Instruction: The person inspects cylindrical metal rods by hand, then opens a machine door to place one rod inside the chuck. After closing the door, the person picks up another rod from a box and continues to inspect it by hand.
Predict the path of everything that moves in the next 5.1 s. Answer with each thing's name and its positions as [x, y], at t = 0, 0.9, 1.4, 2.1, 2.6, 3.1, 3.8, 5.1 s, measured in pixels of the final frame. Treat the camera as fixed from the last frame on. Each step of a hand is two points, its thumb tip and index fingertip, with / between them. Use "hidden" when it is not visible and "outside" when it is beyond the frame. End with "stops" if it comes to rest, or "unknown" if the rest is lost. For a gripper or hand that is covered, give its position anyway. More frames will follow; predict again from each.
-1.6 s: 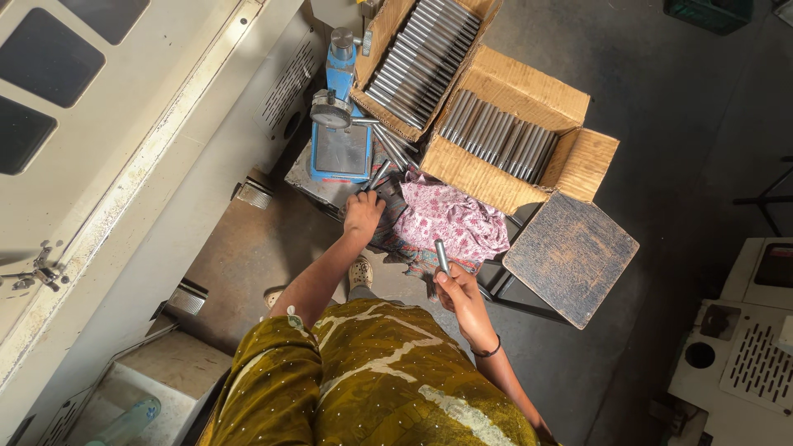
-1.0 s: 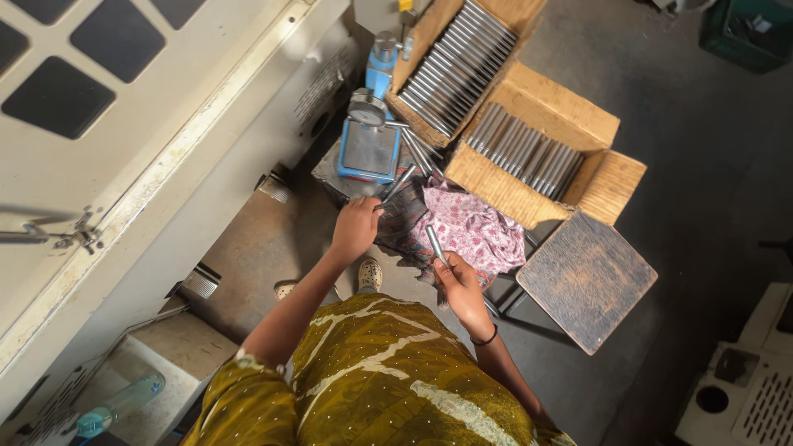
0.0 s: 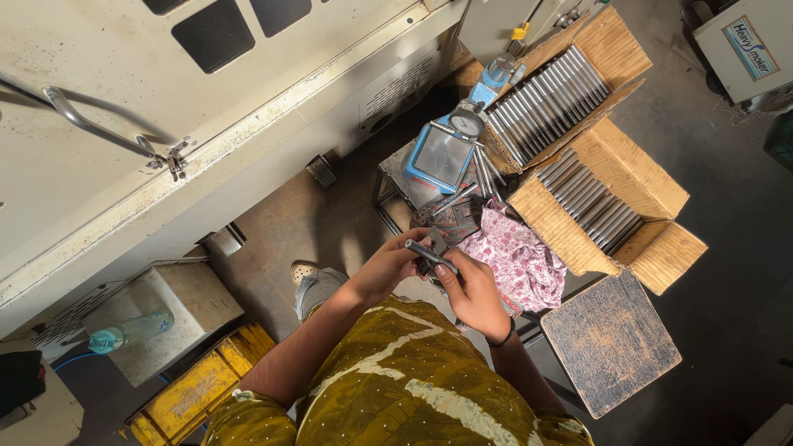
cylindrical steel rod: [431, 256] [451, 274] [503, 286] [411, 238] [326, 345] [372, 400] [402, 384] [421, 367]
small dark metal gauge: [429, 251] [427, 257] [449, 214] hidden hidden hidden hidden hidden
left hand: [424, 241]/[441, 237] [430, 243]/[438, 248] [460, 214]/[445, 205] [385, 239]/[384, 220] [317, 361]/[319, 340] [359, 428]/[350, 419] [394, 418]/[389, 412] [411, 368]/[392, 348]
right hand: [439, 267]/[441, 266] [437, 273]/[442, 288] [500, 297]/[495, 290] [424, 230]/[405, 253] [337, 331]/[323, 353] [380, 387]/[365, 390] [411, 377]/[393, 369] [434, 362]/[408, 367]

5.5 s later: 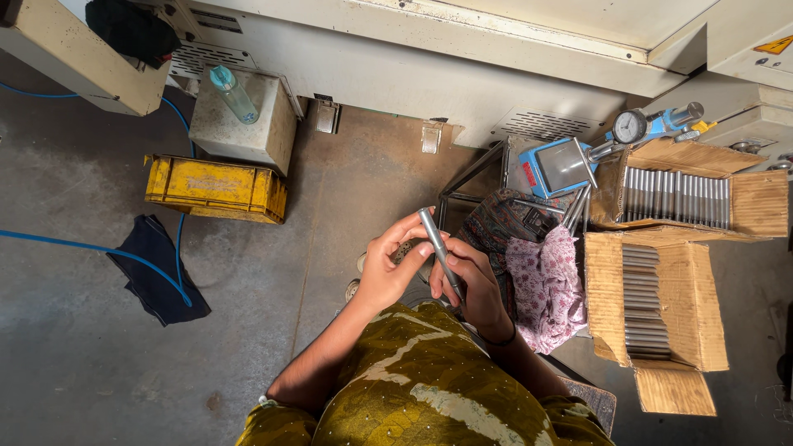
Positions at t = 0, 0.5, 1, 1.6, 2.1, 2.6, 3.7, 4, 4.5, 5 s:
cylindrical steel rod: [441, 254] [436, 258] [435, 260] [434, 262] [434, 261] [434, 260] [442, 254] [443, 253] [446, 246] [463, 201]
left hand: [426, 244]/[430, 211] [423, 253]/[416, 204] [416, 255]/[415, 210] [419, 256]/[416, 214] [418, 255]/[413, 212] [420, 250]/[414, 209] [435, 248]/[436, 234] [429, 243]/[436, 239] [411, 223]/[417, 228] [461, 203]/[461, 195]
right hand: [454, 255]/[426, 249] [448, 258]/[422, 256] [448, 259]/[420, 255] [447, 263]/[421, 259] [444, 261]/[417, 258] [445, 258]/[418, 257] [453, 253]/[429, 257] [455, 250]/[432, 258] [456, 246]/[431, 259] [477, 202]/[453, 213]

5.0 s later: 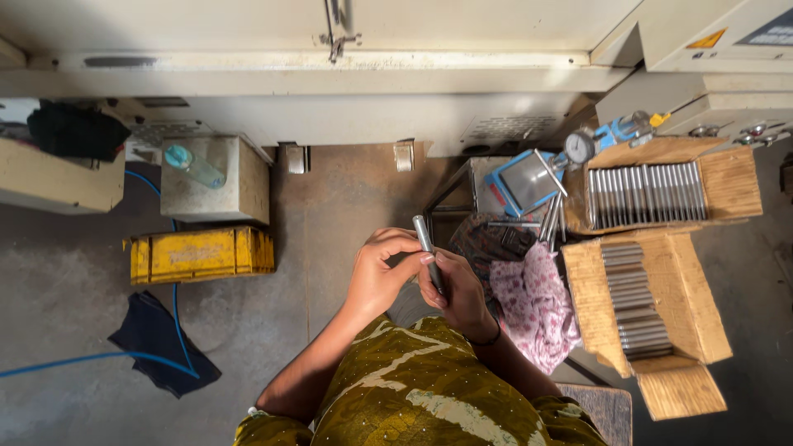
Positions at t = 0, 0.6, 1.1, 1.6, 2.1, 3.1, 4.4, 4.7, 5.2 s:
cylindrical steel rod: [429, 255] [474, 184] [677, 218] [613, 221] hidden hidden hidden hidden hidden
cylindrical steel rod: [513, 224] hidden hidden hidden hidden [513, 229] [528, 221] [524, 200] [517, 217]
left hand: [426, 259]/[425, 250] [417, 158]/[406, 158] [467, 161]/[456, 125] [477, 186]/[473, 149] [489, 222]/[493, 193] [469, 227]/[470, 225] [488, 245]/[514, 211] [482, 241]/[513, 203] [484, 250]/[522, 215]
right hand: [444, 253]/[422, 268] [483, 186]/[466, 205] [672, 206]/[674, 209] [592, 225]/[607, 227] [486, 259]/[484, 256] [487, 234]/[500, 245] [517, 244]/[511, 238] [515, 235]/[512, 226] [505, 244]/[503, 243]

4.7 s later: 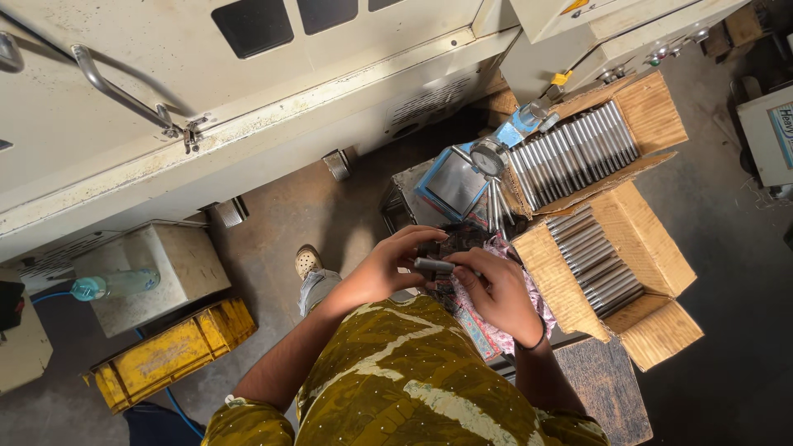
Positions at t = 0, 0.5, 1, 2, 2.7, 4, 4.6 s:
cylindrical steel rod: [444, 268] [443, 272] [485, 309] [488, 310] [490, 304] [422, 248] [459, 278]
small dark metal gauge: [428, 264] [433, 270] [451, 294] [455, 229] [464, 236] [427, 250] [445, 267]
left hand: [427, 285]/[444, 236] [432, 297]/[456, 249] [439, 311]/[463, 288] [458, 239]/[458, 232] [470, 248]/[474, 222] [419, 268]/[434, 224] [443, 290]/[474, 266]
right hand: [457, 270]/[451, 260] [452, 275]/[451, 271] [468, 296]/[475, 321] [481, 311]/[476, 328] [482, 306]/[476, 322] [435, 248]/[437, 246] [449, 290]/[446, 297]

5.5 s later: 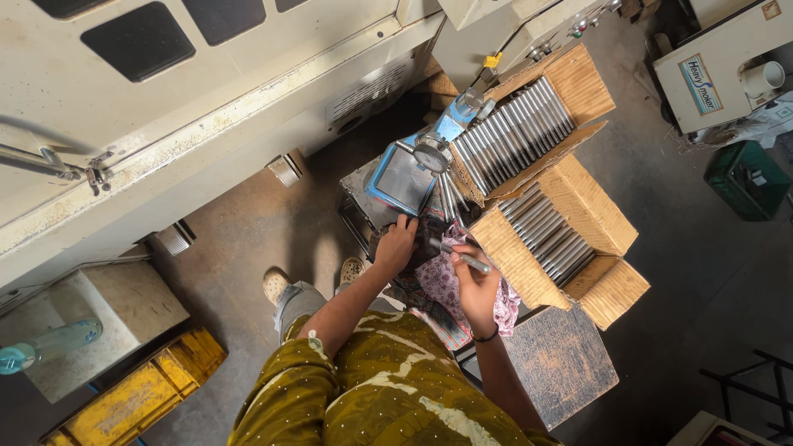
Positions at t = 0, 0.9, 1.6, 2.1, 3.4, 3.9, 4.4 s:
cylindrical steel rod: [461, 256] [439, 177] [441, 175] [446, 170] [320, 259] [311, 273] [326, 278]
left hand: [418, 247]/[416, 220] [371, 292]/[364, 280] [380, 285]/[375, 271] [380, 283]/[377, 271] [295, 324]/[256, 299] [270, 336]/[246, 333] [302, 343]/[275, 345]
right hand: [457, 255]/[453, 250] [425, 183]/[430, 174] [427, 180]/[431, 170] [430, 175]/[435, 164] [322, 272]/[307, 239] [318, 275]/[286, 256] [331, 278]/[319, 267]

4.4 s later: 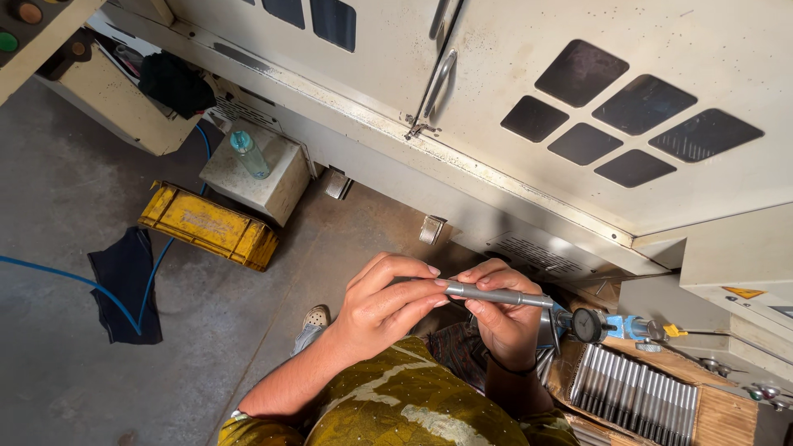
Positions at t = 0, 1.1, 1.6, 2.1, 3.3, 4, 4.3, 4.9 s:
cylindrical steel rod: [488, 294] [478, 316] [477, 306] [452, 291] [365, 297] stops
left hand: [442, 304]/[440, 285] [449, 320]/[448, 307] [439, 291]/[433, 285] [413, 294]/[420, 270] [331, 286]/[331, 272] [313, 300]/[311, 274] [315, 308]/[315, 284] [321, 309]/[323, 285]
right hand: [472, 300]/[480, 286] [461, 314]/[468, 311] [451, 305]/[456, 298] [429, 293]/[433, 280] [352, 297]/[350, 281] [364, 301]/[374, 279] [359, 308]/[373, 283] [382, 293]/[374, 284]

